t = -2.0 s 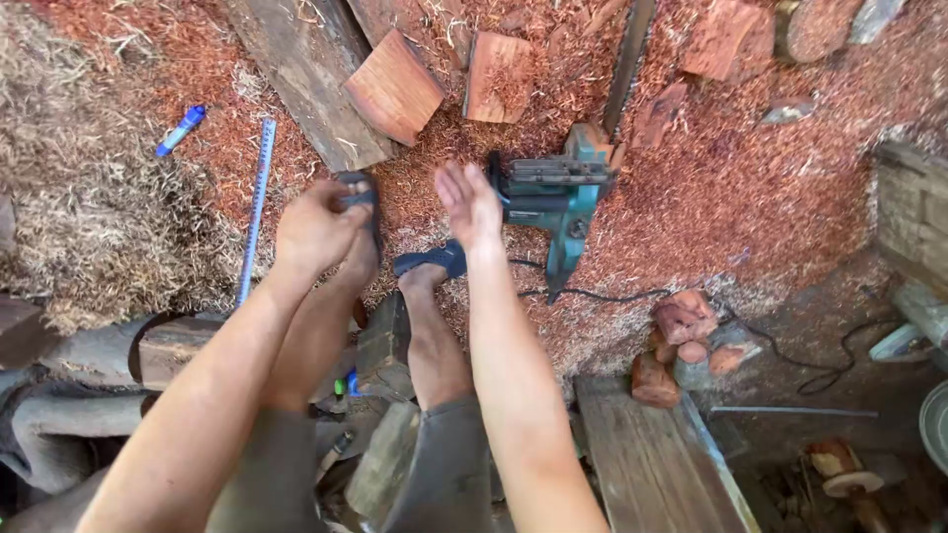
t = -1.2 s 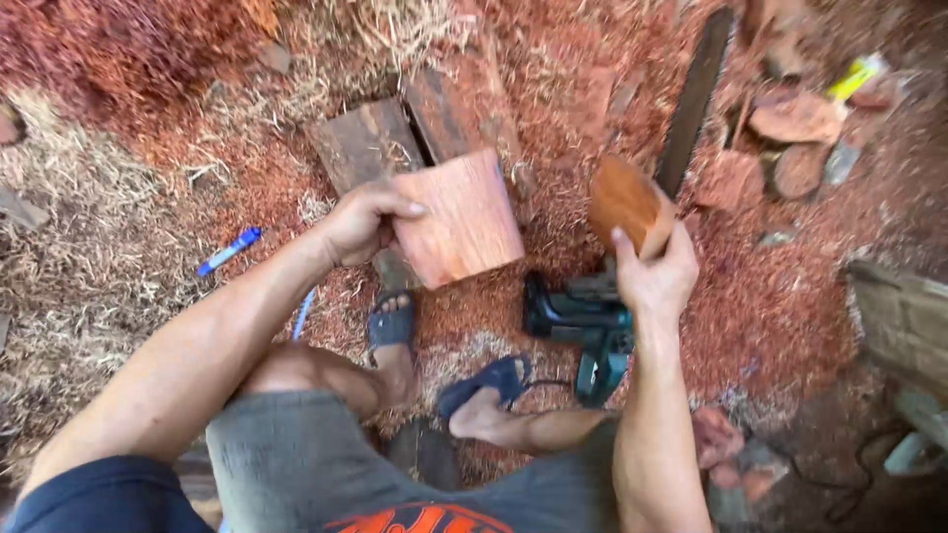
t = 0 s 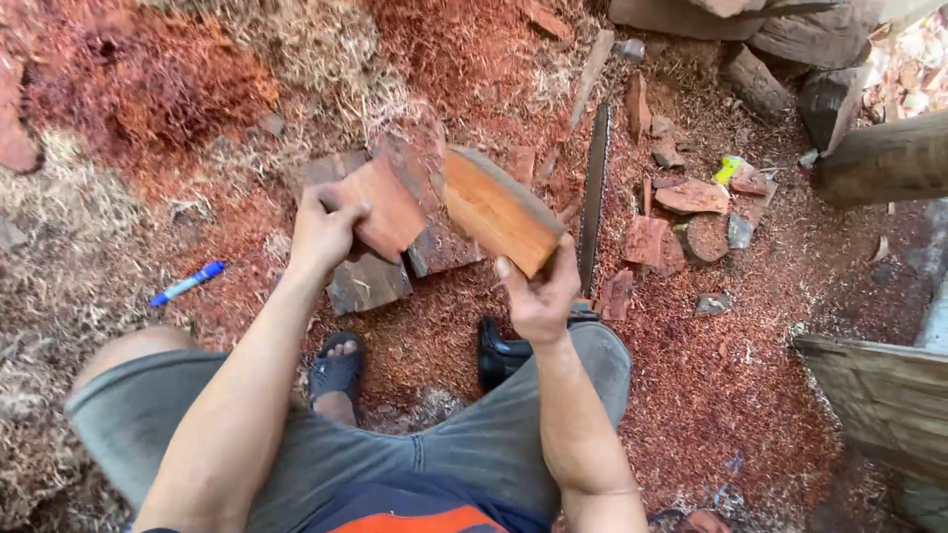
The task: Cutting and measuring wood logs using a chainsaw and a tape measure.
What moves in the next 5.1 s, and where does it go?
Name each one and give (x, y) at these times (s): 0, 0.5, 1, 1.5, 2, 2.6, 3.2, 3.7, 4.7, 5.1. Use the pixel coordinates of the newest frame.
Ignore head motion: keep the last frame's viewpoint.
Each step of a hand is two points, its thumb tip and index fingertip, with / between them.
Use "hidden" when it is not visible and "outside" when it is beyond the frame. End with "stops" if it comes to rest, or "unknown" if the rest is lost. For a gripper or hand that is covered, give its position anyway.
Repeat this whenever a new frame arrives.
reddish wood block with dark bark patch: (379, 207) (363, 233) stops
reddish wood block with stepped cut face: (501, 210) (486, 235) (485, 265) (485, 255) (483, 249) (456, 256) (446, 268) (461, 268) (458, 239) (414, 257)
white measuring tape strip: (242, 331) (242, 331) (242, 331) (242, 331) (242, 331) (242, 331) (242, 331) (242, 331) (224, 326) (371, 298)
left hand: (363, 205)/(343, 196) (379, 244)/(341, 185) (451, 245)/(457, 270) (434, 207)/(456, 261) (419, 209)/(449, 258) (406, 203)/(438, 226) (392, 231)/(421, 253) (448, 263)/(430, 212) (244, 318)/(234, 326) (358, 301)/(371, 296)
right hand: (503, 261)/(534, 222) (497, 266)/(526, 232) (519, 233)/(508, 208) (515, 233)/(481, 239) (530, 226)/(494, 230) (511, 239)/(484, 232) (490, 260)/(478, 241) (477, 259)/(433, 260) (470, 249)/(481, 237) (423, 276)/(437, 241)

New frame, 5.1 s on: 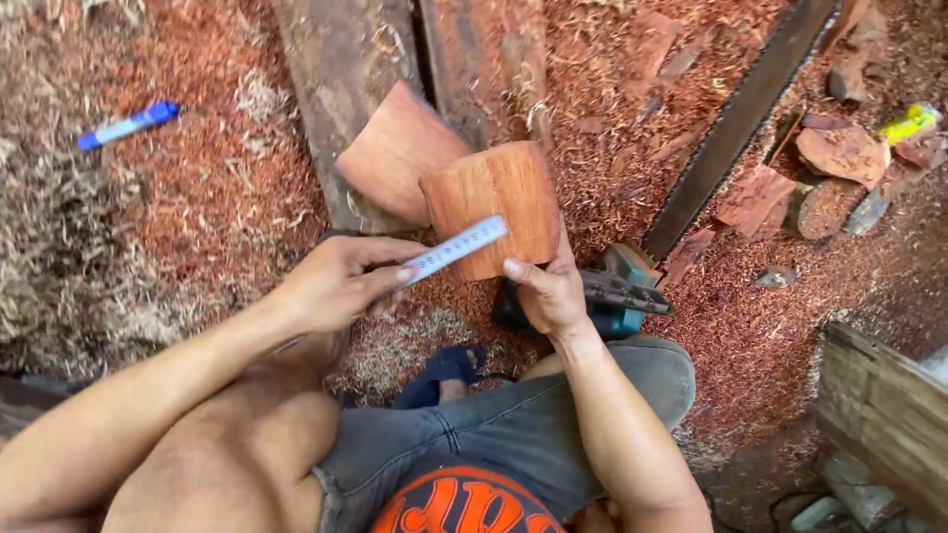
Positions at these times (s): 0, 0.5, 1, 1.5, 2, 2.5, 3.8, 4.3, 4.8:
reddish wood block with dark bark patch: (398, 151) (398, 151) (398, 151) (398, 151) (398, 151) (398, 151) (427, 149) (484, 234) (524, 201)
reddish wood block with stepped cut face: (492, 209) (450, 219) (438, 215) (488, 238) (498, 252) (484, 253) (531, 106) stops
white measuring tape strip: (422, 265) (432, 271) (430, 268) (300, 271) (310, 299) (286, 306) (354, 150) (300, 236) (318, 269)
left hand: (404, 268)/(419, 252) (421, 269)/(424, 275) (422, 269)/(424, 280) (367, 242)/(379, 229) (432, 282)/(428, 289) (431, 285)/(431, 286) (382, 168)/(370, 148) (438, 233)/(435, 208) (434, 233)/(436, 229)
right hand: (507, 266)/(532, 198) (493, 271)/(514, 203) (499, 268)/(506, 206) (530, 265)/(538, 207) (554, 211)/(518, 207) (562, 213)/(538, 209) (538, 215)/(546, 193) (484, 259)/(492, 226) (527, 251)/(531, 209)

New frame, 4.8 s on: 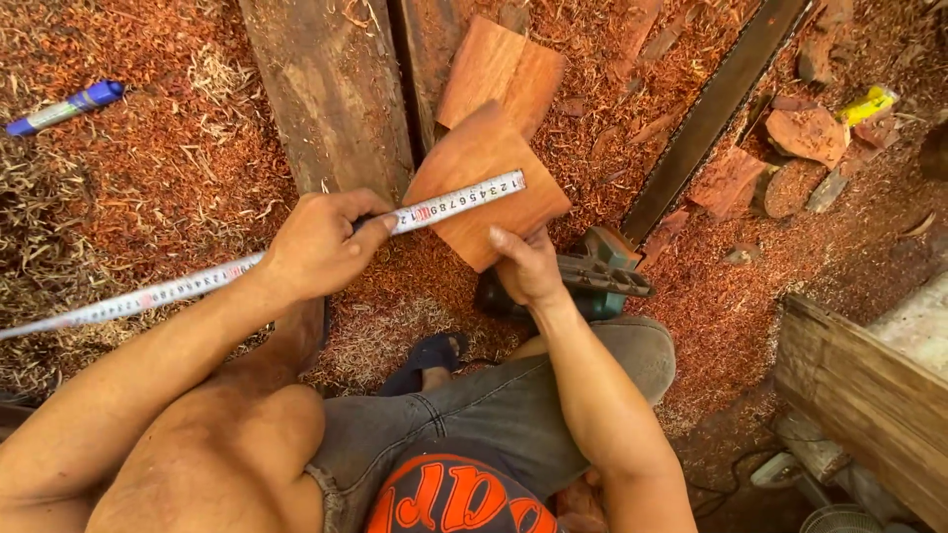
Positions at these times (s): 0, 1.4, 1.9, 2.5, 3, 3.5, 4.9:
reddish wood block with dark bark patch: (486, 184) (492, 183) (480, 198) (479, 201) (437, 241) (429, 203) (447, 233)
white measuring tape strip: (259, 261) (252, 262) (257, 270) (238, 244) (61, 90) stops
left hand: (388, 220)/(390, 215) (396, 228)/(398, 223) (397, 239)/(414, 227) (373, 202)/(386, 188) (392, 182)/(425, 199) (405, 243)/(380, 135) (380, 250)/(417, 235)
right hand: (490, 238)/(495, 192) (547, 192)/(541, 162) (569, 199)/(525, 163) (553, 218)/(514, 170) (483, 232)/(472, 211) (475, 242)/(470, 187) (461, 243)/(479, 201)

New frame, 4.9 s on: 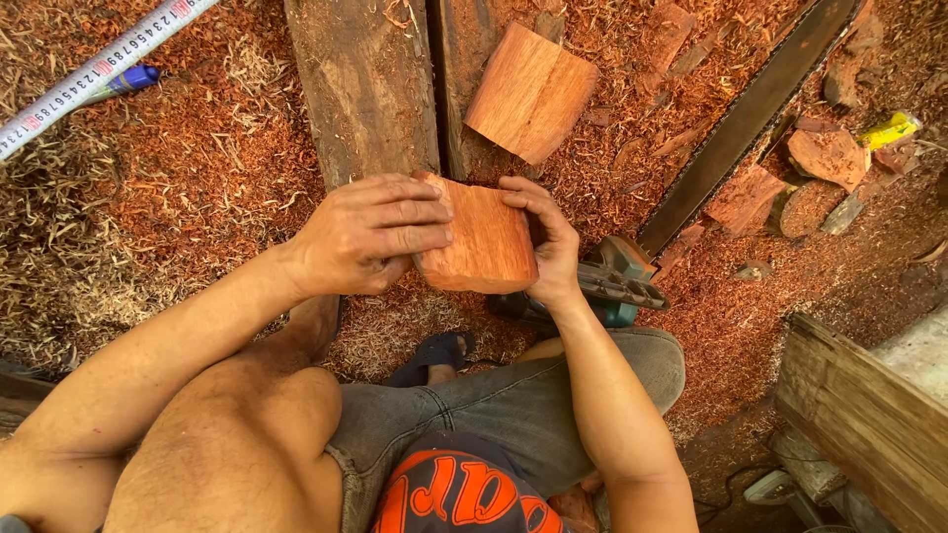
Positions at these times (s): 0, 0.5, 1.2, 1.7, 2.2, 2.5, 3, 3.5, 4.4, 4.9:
reddish wood block with dark bark patch: (474, 234) (468, 230) (413, 203) (350, 181) (366, 93) (356, 92) stops
reddish wood block with stepped cut face: (530, 92) (530, 92) (530, 92) (530, 92) (569, 121) (504, 149) (455, 198) (454, 223) (512, 137) (493, 150)
left hand: (405, 246)/(446, 234) (398, 245)/(436, 221) (397, 196)/(380, 116) (313, 102)/(380, 132) (373, 129)/(297, 36) (394, 129)/(385, 102) (429, 234)/(434, 202) (408, 237)/(446, 197) (359, 140)/(301, 63) (429, 264)/(388, 99)
right hand: (484, 245)/(506, 203) (488, 240)/(548, 163) (459, 261)/(465, 243) (536, 149)/(557, 137) (599, 155)/(583, 128) (544, 177)/(547, 138) (475, 240)/(477, 194) (465, 244)/(469, 191) (560, 164)/(525, 158) (493, 210)/(526, 154)

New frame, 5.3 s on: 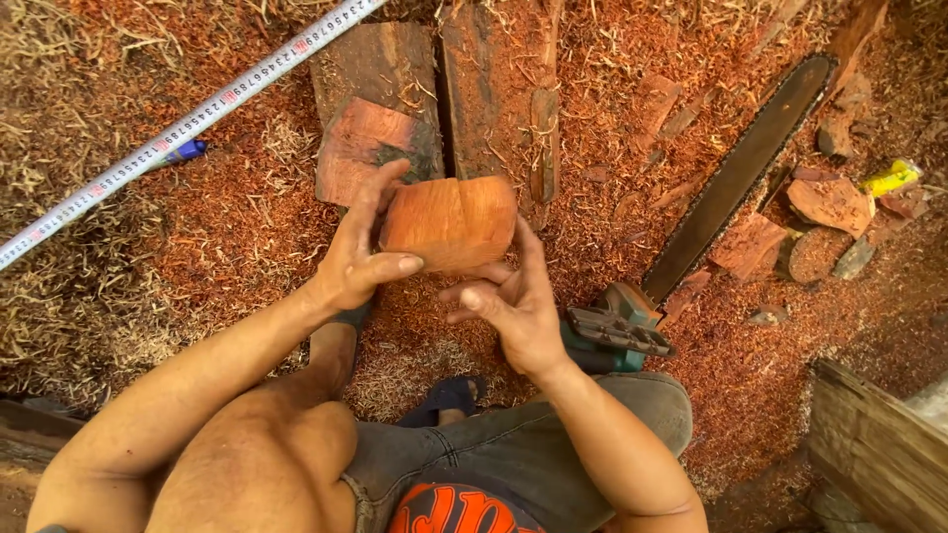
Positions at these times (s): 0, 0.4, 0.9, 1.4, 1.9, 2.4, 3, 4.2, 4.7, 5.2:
reddish wood block with stepped cut face: (449, 224) (452, 239) (505, 241) (586, 200) (608, 255) (610, 268) (616, 189) (600, 187) (455, 216) (443, 212)
white measuring tape strip: (187, 129) (187, 129) (187, 129) (332, 158) (417, 243) (403, 239) (403, 223) (278, 70) (165, 94) (165, 94)
left hand: (415, 265)/(400, 164) (411, 275)/(391, 163) (366, 157)/(325, 116) (331, 156)/(328, 158) (381, 224)/(370, 210) (390, 225)/(377, 212) (393, 213)/(375, 214) (307, 93)/(277, 65) (416, 188)/(419, 150) (394, 169)/(399, 145)
right hand: (474, 288)/(514, 211) (505, 285)/(514, 192) (553, 267)/(536, 190) (613, 237)/(636, 161) (687, 261)/(618, 181) (705, 270)/(595, 190) (664, 250)/(694, 165) (639, 235)/(644, 157) (519, 221)/(507, 186) (505, 231)/(491, 194)

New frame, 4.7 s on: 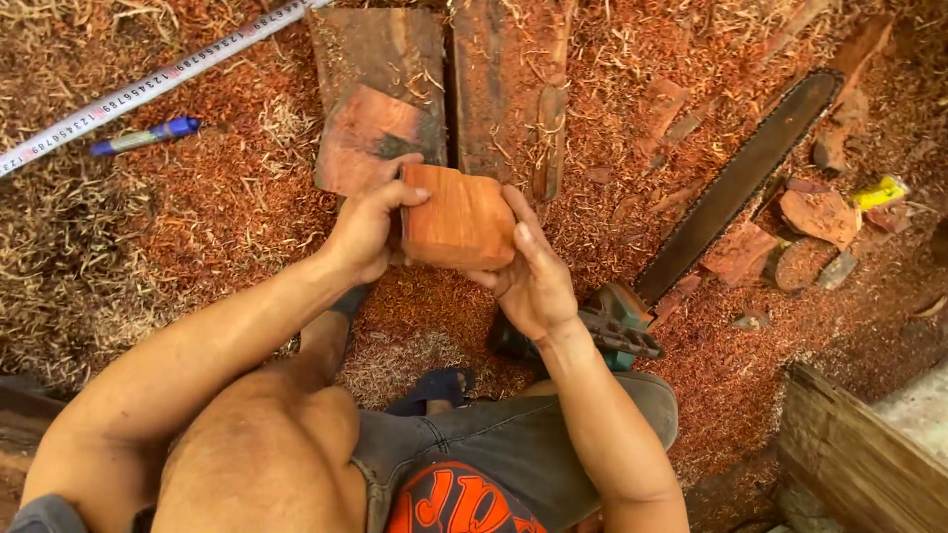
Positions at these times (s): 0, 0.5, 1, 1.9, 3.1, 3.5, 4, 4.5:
reddish wood block with stepped cut face: (458, 218) (445, 214) (452, 226) (507, 180) stops
white measuring tape strip: (160, 83) (160, 83) (160, 83) (210, 77) (296, 216) (296, 214) (294, 215) (294, 193)
left hand: (420, 189)/(422, 149) (398, 169)/(402, 143) (444, 140)/(447, 128) (265, 39)/(255, 42) (266, 218)/(242, 209) (260, 216)/(237, 206) (258, 215)/(234, 205) (260, 191)/(237, 183)
right hand: (522, 227)/(510, 189) (509, 237)/(495, 197) (457, 289)/(480, 218) (491, 224)/(537, 188) (497, 224)/(540, 192) (494, 224)/(538, 191) stops

